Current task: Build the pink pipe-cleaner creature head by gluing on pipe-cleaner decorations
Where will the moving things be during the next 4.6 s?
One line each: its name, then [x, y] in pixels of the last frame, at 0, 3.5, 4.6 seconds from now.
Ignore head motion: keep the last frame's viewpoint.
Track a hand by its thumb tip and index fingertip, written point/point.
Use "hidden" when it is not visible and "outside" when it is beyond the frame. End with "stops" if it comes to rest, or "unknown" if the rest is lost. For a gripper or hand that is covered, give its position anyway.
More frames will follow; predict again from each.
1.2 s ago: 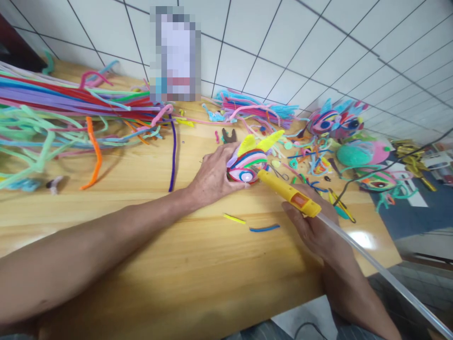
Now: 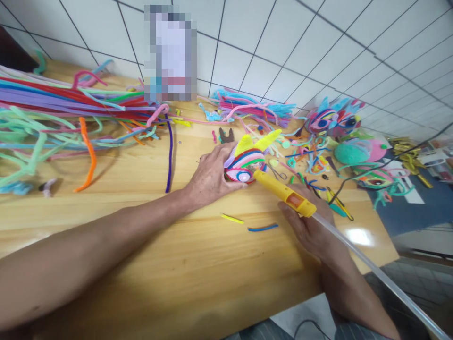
yellow hot glue gun: [285, 194] [295, 178] [353, 187]
left hand: [246, 184]/[242, 147] [243, 183]/[234, 156] [248, 179]/[236, 157]
right hand: [282, 202]/[278, 193] [291, 191]/[283, 186] [348, 191]/[348, 195]

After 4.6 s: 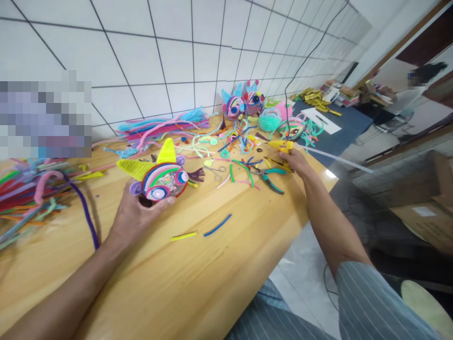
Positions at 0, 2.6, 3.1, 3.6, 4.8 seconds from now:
short yellow pipe cleaner piece: [184, 236] [177, 179] [166, 178] stops
left hand: [177, 193]/[159, 180] [176, 196]/[156, 170] unknown
right hand: [279, 152]/[281, 154] [184, 171]/[183, 176] [176, 170]/[173, 175] [177, 170]/[173, 175] [182, 170]/[175, 175]

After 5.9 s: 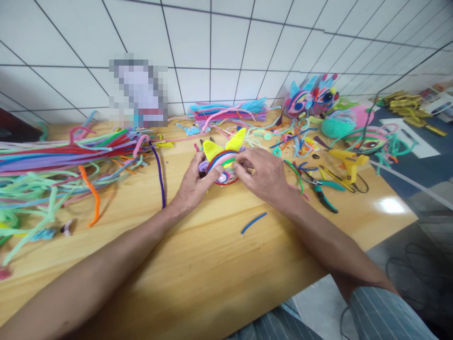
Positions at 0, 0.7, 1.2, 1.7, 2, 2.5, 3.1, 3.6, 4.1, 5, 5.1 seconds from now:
right hand: [238, 162]/[236, 167] [240, 162]/[236, 168] [241, 162]/[237, 166] [251, 160]/[238, 154] [250, 158]/[239, 152] [246, 156]/[244, 152] [239, 160]/[240, 157] [241, 160]/[240, 159] [239, 162]/[240, 157] stops

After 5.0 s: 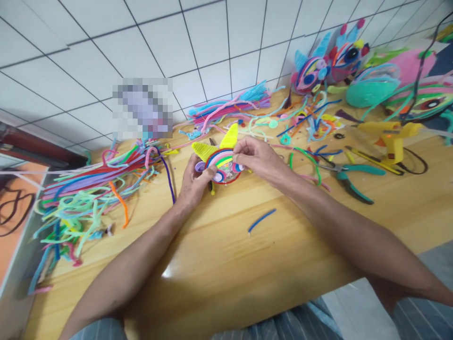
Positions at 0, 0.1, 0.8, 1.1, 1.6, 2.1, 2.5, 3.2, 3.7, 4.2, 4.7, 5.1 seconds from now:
short yellow pipe cleaner piece: [224, 161] [223, 161] [221, 160] [221, 161] [221, 162] [221, 162] [221, 161] [220, 159] [220, 160] [218, 153] [220, 156] [220, 156]
left hand: [217, 167]/[213, 155] [217, 167]/[213, 155] [212, 164]/[212, 155] [215, 166]/[212, 154] [215, 167]/[212, 157] [214, 166]/[211, 156] [216, 164]/[212, 156] [213, 162]/[212, 150] [226, 184]/[205, 155] [221, 176]/[205, 155] [189, 165]/[187, 152] [250, 224]/[243, 238]
right hand: [233, 159]/[235, 154] [233, 159]/[235, 154] [230, 159]/[235, 154] [231, 160]/[235, 154] [228, 159]/[234, 155] [230, 159]/[234, 156] [230, 158]/[234, 155] [248, 147]/[254, 141] [228, 181]/[229, 148] [224, 172]/[229, 147] [264, 135]/[264, 129] [248, 213]/[253, 193]

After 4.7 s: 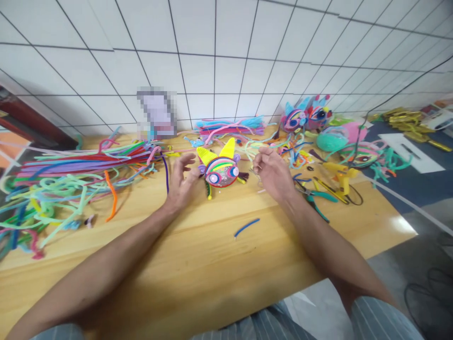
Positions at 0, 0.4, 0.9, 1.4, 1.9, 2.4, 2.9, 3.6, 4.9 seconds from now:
left hand: [198, 168]/[194, 157] [249, 217]/[239, 232] [248, 244]/[243, 252] [245, 262]/[245, 271] [260, 298]/[255, 315] [270, 292]/[264, 289] [255, 273]/[251, 270] [250, 264]/[247, 264] [235, 240]/[232, 248]
right hand: [261, 157]/[261, 152] [249, 209]/[252, 197] [248, 236]/[255, 227] [259, 268]/[269, 244] [269, 282]/[275, 267] [271, 282]/[276, 264] [257, 264]/[262, 253] [251, 260]/[257, 255] [259, 247]/[264, 230]

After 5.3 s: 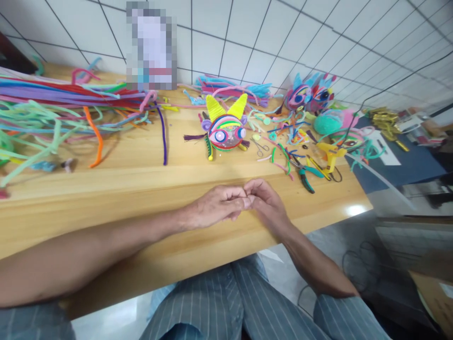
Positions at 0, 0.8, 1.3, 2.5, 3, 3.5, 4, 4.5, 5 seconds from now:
short blue pipe cleaner piece: [250, 188] [250, 188] [250, 188] [250, 188] [250, 188] [244, 177] [251, 170] [277, 161] [277, 161]
short pale pink pipe cleaner piece: [263, 159] [263, 159] [263, 159] [263, 159] [253, 158] [254, 160] [255, 163] [255, 163] [271, 180]
left hand: [254, 206]/[241, 213] [220, 153]/[202, 121] [223, 149]/[211, 127] [197, 116]/[191, 114] [233, 195]/[228, 193] [228, 185]/[229, 190] [232, 181]/[233, 183] [250, 176]/[242, 175] [257, 190]/[249, 193]
right hand: [246, 198]/[246, 192] [234, 150]/[239, 133] [232, 149]/[235, 137] [272, 163]/[265, 161] [260, 155]/[256, 160] [248, 166]/[246, 164] [257, 167]/[250, 171] [326, 157]/[325, 160] [287, 191]/[285, 182]

